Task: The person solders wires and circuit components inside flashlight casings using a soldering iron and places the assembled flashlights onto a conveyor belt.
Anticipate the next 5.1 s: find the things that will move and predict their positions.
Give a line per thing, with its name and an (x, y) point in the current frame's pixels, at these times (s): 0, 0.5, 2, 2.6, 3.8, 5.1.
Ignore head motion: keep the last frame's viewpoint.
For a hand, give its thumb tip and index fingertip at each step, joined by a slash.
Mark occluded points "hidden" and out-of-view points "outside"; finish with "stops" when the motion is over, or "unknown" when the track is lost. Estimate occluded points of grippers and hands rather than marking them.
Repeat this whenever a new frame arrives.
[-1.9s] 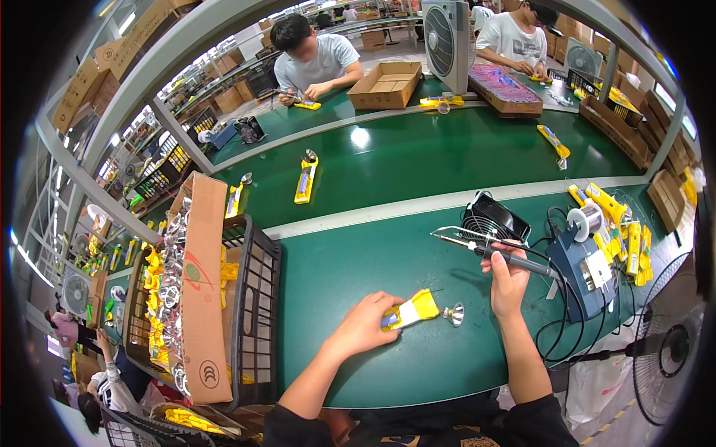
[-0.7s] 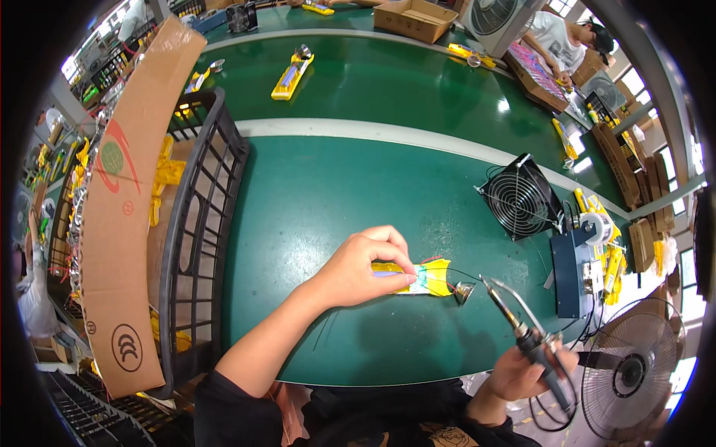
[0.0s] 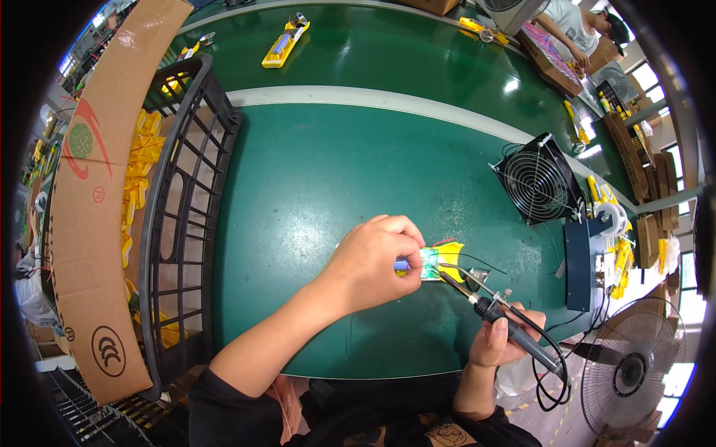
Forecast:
grey soldering iron: (503, 322) (501, 317) (503, 318) (506, 325) (507, 325) (556, 272)
yellow flashlight casing with reflector: (421, 264) (419, 262) (419, 263) (418, 262) (417, 261) (404, 224)
left hand: (412, 271)/(411, 268) (415, 270)/(412, 268) (416, 268)/(411, 268) (413, 265)/(410, 264) (413, 264)/(409, 263) (399, 238)/(372, 223)
right hand: (501, 320)/(516, 314) (503, 312)/(515, 311) (504, 313)/(516, 312) (510, 326)/(519, 320) (510, 328)/(520, 321) (554, 278)/(561, 267)

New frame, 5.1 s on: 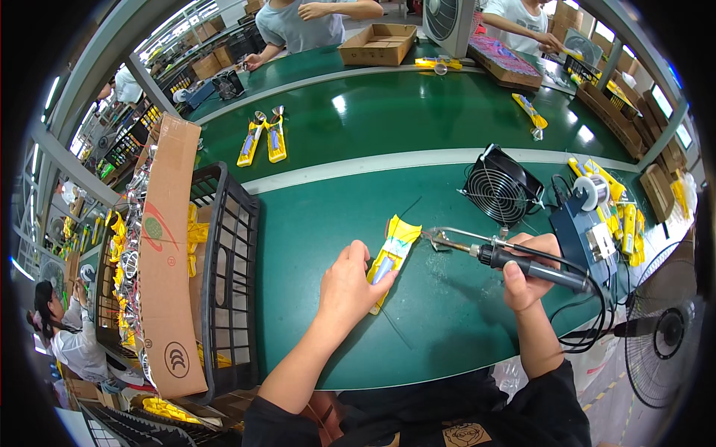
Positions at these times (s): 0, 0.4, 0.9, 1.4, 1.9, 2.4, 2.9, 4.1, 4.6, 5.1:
grey soldering iron: (509, 260) (504, 241) (502, 242) (503, 240) (505, 238) (493, 242) (472, 238) (462, 232) stops
left hand: (388, 270)/(365, 263) (374, 317)/(388, 307) (399, 301)/(400, 297) (374, 306)/(394, 301) (402, 281)/(401, 280) (395, 268)/(390, 272) (395, 270)/(392, 274) (399, 267)/(397, 270) stops
right hand: (506, 265)/(515, 255) (503, 235)/(508, 232) (502, 235)/(507, 232) (504, 233)/(509, 228) (506, 232)/(511, 228) (493, 237)/(501, 230) (468, 233)/(480, 228) (457, 230)/(465, 224) stops

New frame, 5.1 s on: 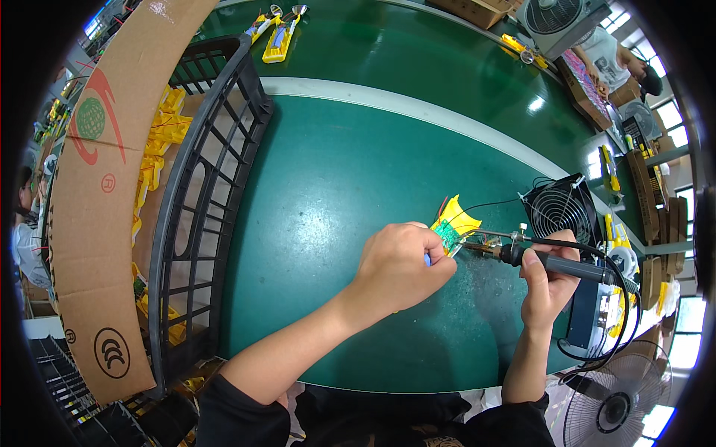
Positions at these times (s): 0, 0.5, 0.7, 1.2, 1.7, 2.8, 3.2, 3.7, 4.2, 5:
grey soldering iron: (533, 258) (543, 262) (550, 267) (563, 289) (578, 290) (541, 348) (536, 344) (495, 247) (456, 219) (454, 228)
yellow flashlight casing with reflector: (437, 242) (438, 242) (439, 243) (448, 244) (450, 247) (378, 35) (349, 36) stops
left hand: (441, 262)/(433, 262) (440, 262)/(432, 262) (438, 262)/(431, 262) (440, 259)/(434, 258) (435, 258)/(416, 225) (381, 54)/(356, 34) (396, 153)/(388, 124) (378, 159)/(373, 138) (328, 116)/(325, 110) (341, 113)/(324, 136)
right hand: (527, 253)/(538, 250) (539, 255)/(549, 253) (546, 262)/(556, 258) (552, 287)/(558, 278) (563, 282)/(568, 275) (527, 350)/(525, 345) (533, 333)/(531, 329) (511, 241)/(491, 244) (472, 210)/(454, 228) (441, 385)/(444, 380)

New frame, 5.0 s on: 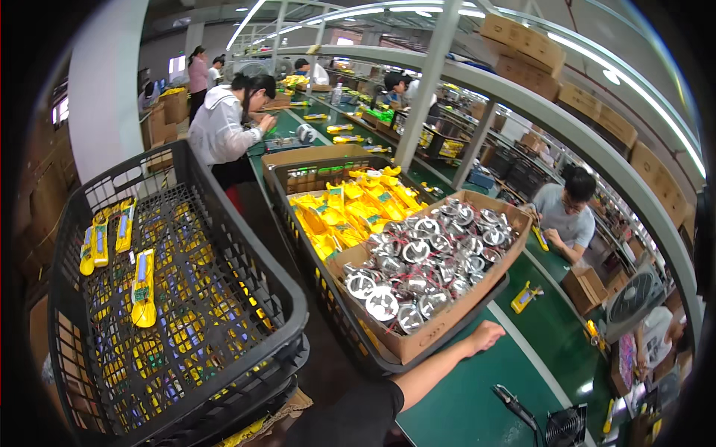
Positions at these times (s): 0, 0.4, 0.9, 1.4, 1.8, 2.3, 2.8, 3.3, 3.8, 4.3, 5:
yellow flashlight casing with reflector: (609, 417) (609, 417) (609, 417) (609, 417) (609, 417) (609, 417) (609, 417) (608, 408) (601, 412) (618, 356) (458, 435)
left hand: (504, 331)/(491, 336) (501, 334)/(488, 339) (498, 329)/(483, 337) (495, 329)/(482, 336) (493, 331)/(479, 338) (494, 331)/(481, 338) (501, 359)/(492, 365) (436, 444)/outside (430, 445)/outside (464, 412)/(459, 424) outside/(461, 419)
right hand: outside outside outside outside outside outside outside (601, 415)/(603, 412) (600, 415)/(599, 414) (616, 389)/(615, 386) (519, 427)/(526, 420)

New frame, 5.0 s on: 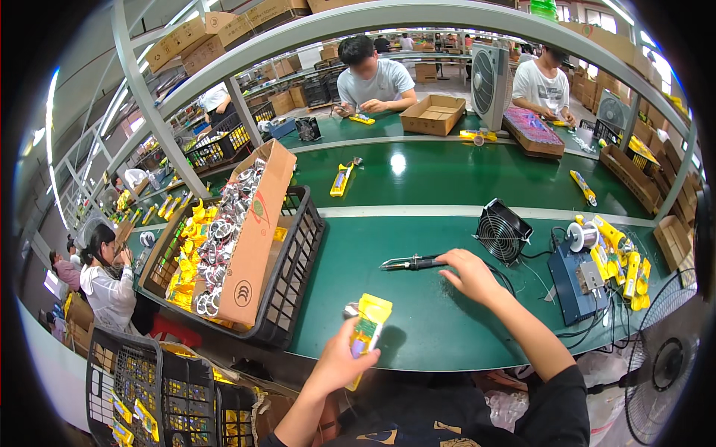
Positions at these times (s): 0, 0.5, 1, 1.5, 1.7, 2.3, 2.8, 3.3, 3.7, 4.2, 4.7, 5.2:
grey soldering iron: (425, 263) (457, 231) (444, 247) (470, 253) (474, 245) (491, 235) (496, 246) (501, 248) (514, 264) (492, 280) (486, 282) (483, 280)
yellow flashlight casing with reflector: (365, 337) (381, 266) (394, 287) (394, 287) (394, 287) (413, 288) (429, 305) stops
left hand: (379, 351)/(363, 321) (392, 273)/(375, 256) (447, 260)/(444, 250) (479, 257)/(487, 261) (480, 253)/(487, 263) (403, 307)/(400, 283) (426, 306)/(430, 295) (428, 303)/(430, 301) (428, 307)/(427, 304) (426, 311)/(422, 309) stops
right hand: (441, 278)/(438, 269) (464, 245)/(473, 243) (456, 259)/(461, 251) (490, 263)/(477, 250) (492, 242)/(477, 238) (492, 233)/(489, 226) (495, 241)/(493, 238) (506, 245)/(503, 240) (513, 260)/(517, 253) (483, 284)/(486, 278) (476, 285)/(480, 281) (472, 283)/(475, 279)

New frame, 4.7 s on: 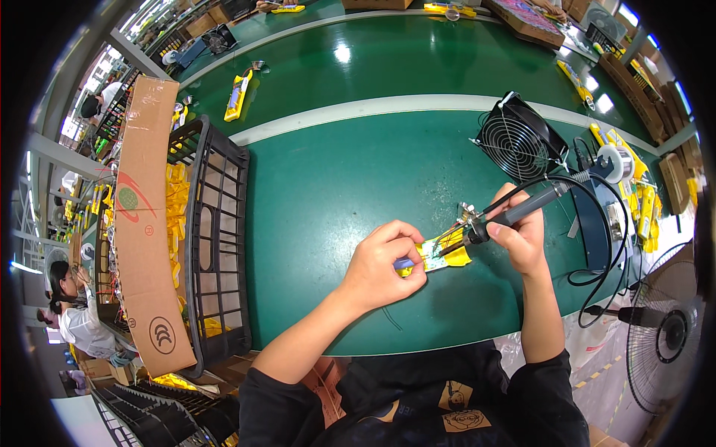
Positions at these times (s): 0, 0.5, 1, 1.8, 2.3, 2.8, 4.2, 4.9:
grey soldering iron: (503, 220) (500, 218) (502, 218) (513, 188) (515, 179) (519, 177) (501, 214) (500, 215)
left hand: (416, 263)/(412, 261) (415, 264)/(411, 261) (416, 263)/(411, 261) (414, 259)/(410, 255) (352, 294)/(381, 276) (393, 235)/(398, 224) (415, 264)/(414, 260) (416, 262)/(414, 259)
right hand: (493, 230)/(497, 221) (488, 229)/(490, 220) (491, 229)/(494, 219) (496, 187)/(504, 175) (506, 174)/(510, 167) (510, 175)/(514, 165) (492, 225)/(495, 216) (493, 226)/(495, 215)

